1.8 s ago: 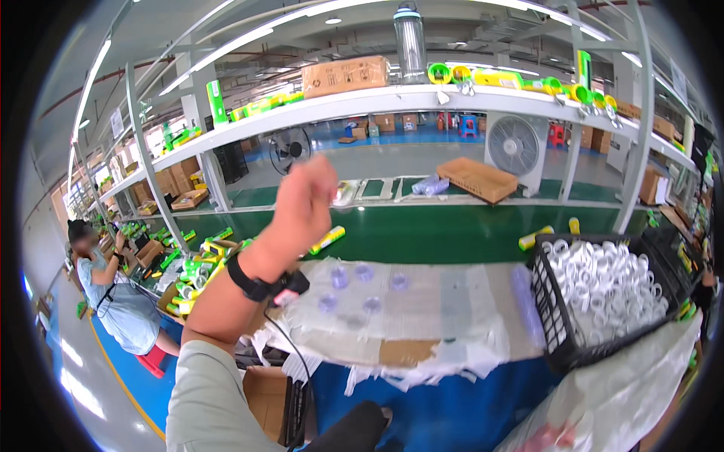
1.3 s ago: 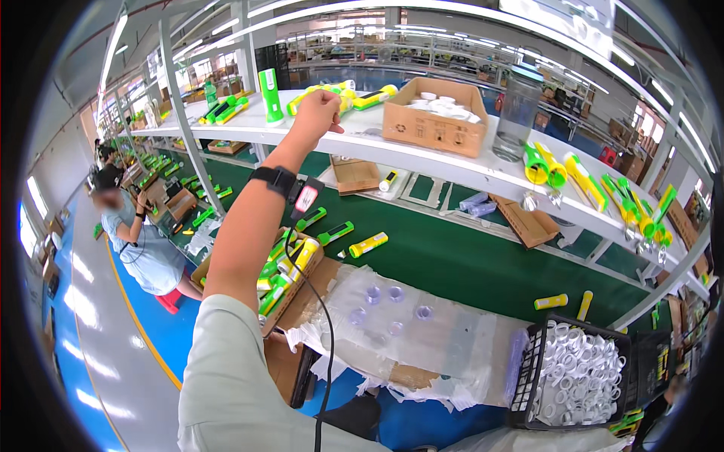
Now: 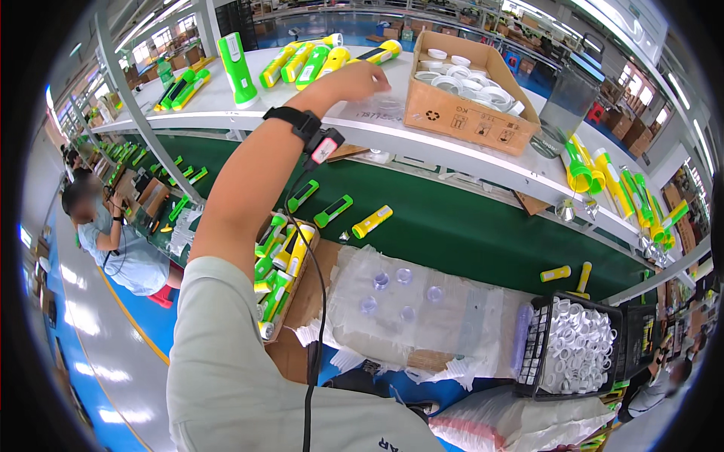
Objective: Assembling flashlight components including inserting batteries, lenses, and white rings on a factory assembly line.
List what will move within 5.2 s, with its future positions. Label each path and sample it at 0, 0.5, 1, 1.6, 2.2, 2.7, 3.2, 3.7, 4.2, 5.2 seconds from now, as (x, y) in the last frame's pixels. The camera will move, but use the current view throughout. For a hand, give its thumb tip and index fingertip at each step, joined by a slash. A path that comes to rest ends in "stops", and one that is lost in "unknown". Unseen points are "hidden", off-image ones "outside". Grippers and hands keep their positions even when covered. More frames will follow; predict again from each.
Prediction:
small metal cutting blade: hidden outside outside outside outside (597, 419) (608, 411) (590, 415) (570, 417) (548, 428)
large white woven sack: (520, 420) (520, 420) (520, 420) (528, 417) (533, 420) (536, 420) (541, 420) (536, 422) (542, 424) (536, 425)
left hand: (388, 92)/(382, 90) (442, 340)/(446, 336) (557, 425)/(560, 420) (563, 411)/(565, 405) (584, 414)/(589, 397) (598, 409)/(593, 404) (611, 405)/(606, 400) (612, 401)/(612, 394) (613, 408)/(608, 398) (563, 426)/(560, 411)
right hand: (579, 437)/(583, 428) outside outside outside (559, 451)/(558, 450) (594, 422)/(594, 422) (601, 417)/(604, 416) (605, 411)/(608, 408) (564, 424)/(565, 422) (541, 435)/(542, 434)

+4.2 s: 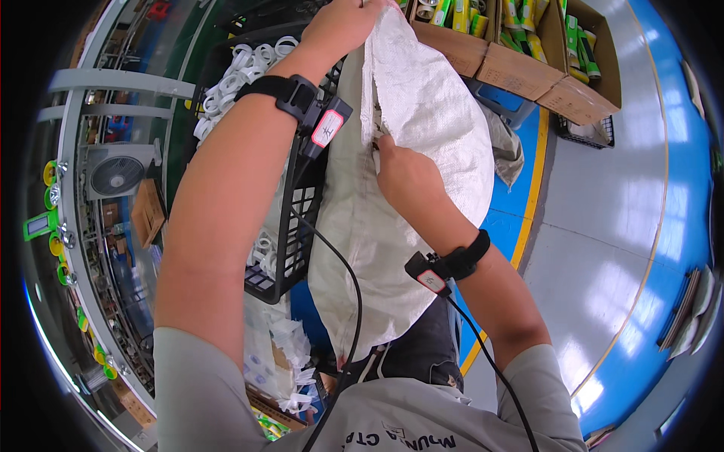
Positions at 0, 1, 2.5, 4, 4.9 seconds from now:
small metal cutting blade: (377, 144) (387, 207) hidden (67, 312) hidden
large white woven sack: (398, 186) (410, 181) (405, 205) (391, 227) (391, 227)
left hand: (380, 3)/(363, 20) (397, 157)/(364, 164) (353, 176)/(336, 199) (307, 415)/(312, 414) (362, 403)/(364, 402)
right hand: (389, 162)/(391, 152) (397, 227)/(400, 218) (379, 306)/(379, 296) (63, 310)/(60, 308) (362, 388)/(369, 383)

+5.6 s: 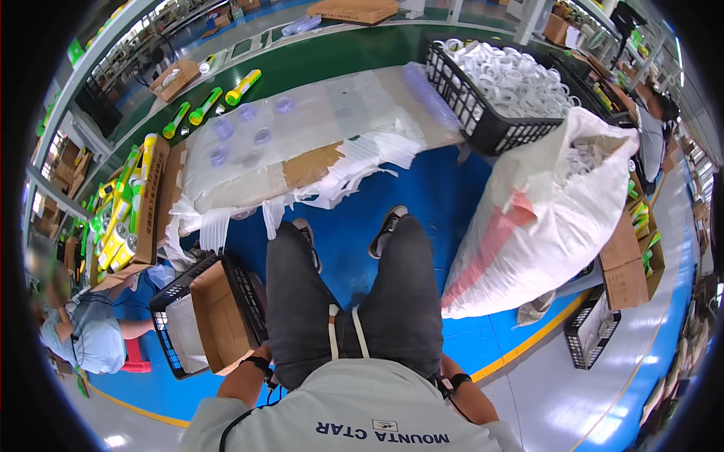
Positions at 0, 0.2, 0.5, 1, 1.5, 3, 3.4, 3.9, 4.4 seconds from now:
yellow and green flashlight: (243, 87) (243, 87) (243, 87) (243, 87) (243, 87) (243, 87) (265, 75) (285, 78) (320, 123)
left hand: (287, 325)/(295, 329) (283, 307)/(290, 313) (274, 310)/(279, 316) (276, 286)/(281, 291) (271, 258)/(274, 261) (240, 113)/(236, 104) (253, 97)/(246, 86) (278, 100)/(285, 67) (319, 134)/(320, 112)
right hand: (427, 335)/(422, 330) (412, 305)/(407, 302) (390, 290)/(386, 291) (408, 267)/(404, 265) (405, 243)/(401, 242) unknown

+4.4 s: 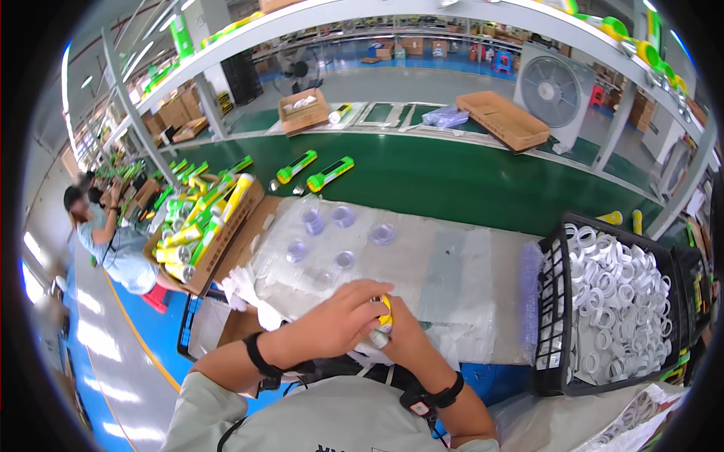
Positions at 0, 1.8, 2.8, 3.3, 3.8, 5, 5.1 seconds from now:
yellow and green flashlight: (384, 314) (419, 308) (408, 291) (422, 298) (422, 298) (433, 302) (431, 300)
white plastic ring: hidden hidden hidden (465, 305) (438, 295) stops
left hand: (376, 327)/(385, 310) (419, 342)/(443, 302) (410, 324)/(417, 280) (425, 331)/(437, 286) (428, 325)/(438, 258) (421, 321)/(441, 306) (421, 318)/(439, 304)
right hand: (370, 331)/(375, 298) (425, 299)/(437, 273) (603, 360)/(604, 346) (458, 322)/(469, 289) (439, 315)/(440, 266) (423, 314)/(429, 268) (428, 314)/(433, 269)

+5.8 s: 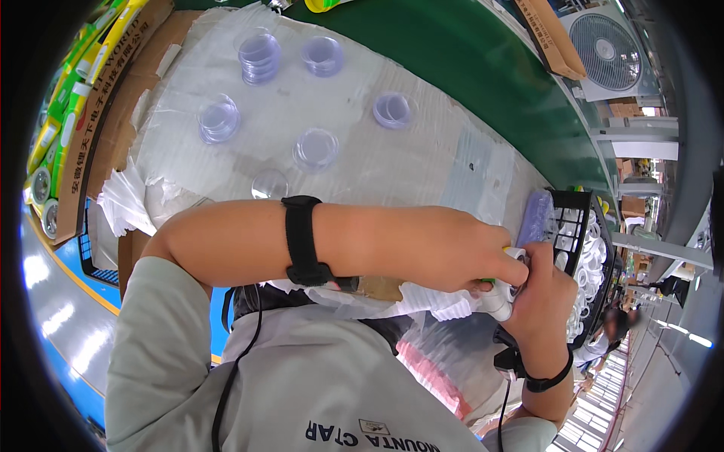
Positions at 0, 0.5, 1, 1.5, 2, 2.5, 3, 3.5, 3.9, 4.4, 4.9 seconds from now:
yellow and green flashlight: (489, 277) (491, 281) (498, 302) (517, 179) (500, 109) stops
green and yellow flashlight: outside outside outside outside outside (481, 102) (394, 231) (449, 294) (432, 277) (441, 273) (447, 285)
white plastic ring: (510, 271) (509, 275) (528, 317) (546, 188) (528, 96) stops
clear round lens: hidden hidden hidden hidden hidden hidden hidden hidden (388, 115) (453, 276) (447, 285)
left hand: (469, 298)/(501, 286) (474, 304)/(498, 296) (480, 310)/(526, 267) (477, 194)/(492, 152) (370, 7)/outside (408, 116)/(481, 104) (411, 283)/(445, 253) (417, 324)/(462, 319) (430, 313)/(467, 272) (440, 302)/(474, 257) (450, 315)/(476, 262)
right hand: (467, 300)/(518, 248) (471, 300)/(510, 259) (488, 311)/(524, 272) (491, 254)/(524, 231) (466, 295)/(475, 279) (474, 236)/(536, 204) (351, 245)/(383, 199) (435, 202)/(430, 169) (412, 110)/(418, 123) (479, 269)/(478, 281) (466, 281)/(475, 290)

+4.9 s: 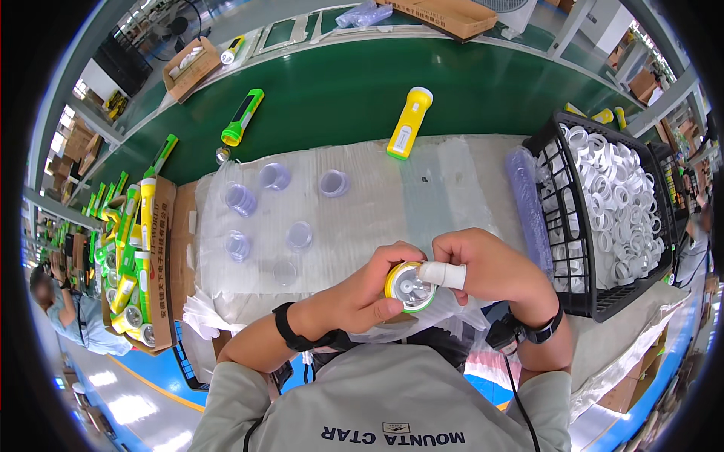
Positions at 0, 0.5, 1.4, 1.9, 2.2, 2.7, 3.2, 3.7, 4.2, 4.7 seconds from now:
green and yellow flashlight: (409, 287) (391, 297) (380, 266) (403, 268) (403, 269) (391, 280) (419, 282) (422, 273) (424, 271) (426, 263)
white plastic ring: hidden hidden (595, 192) (455, 236) (429, 259) (404, 272) (431, 282) (433, 266) (435, 262) (435, 254)
clear round lens: (413, 287) (395, 295) (379, 265) (405, 267) (405, 268) (411, 271) hidden hidden hidden hidden
left hand: (402, 309)/(420, 259) (402, 323)/(414, 270) (396, 296)/(384, 243) (411, 305)/(401, 232) (406, 302)/(387, 219) (394, 294)/(421, 277) (406, 296)/(432, 280) (411, 289)/(434, 271) (412, 293)/(437, 272) (414, 291)/(440, 267)
right hand: (422, 277)/(447, 281) (450, 279)/(451, 267) (594, 214)/(596, 194) (455, 252)/(453, 217) (444, 286)/(436, 185) (432, 294)/(397, 247) (416, 283)/(420, 254) (414, 275)/(432, 233) (426, 293)/(440, 241) (423, 284)/(434, 233)

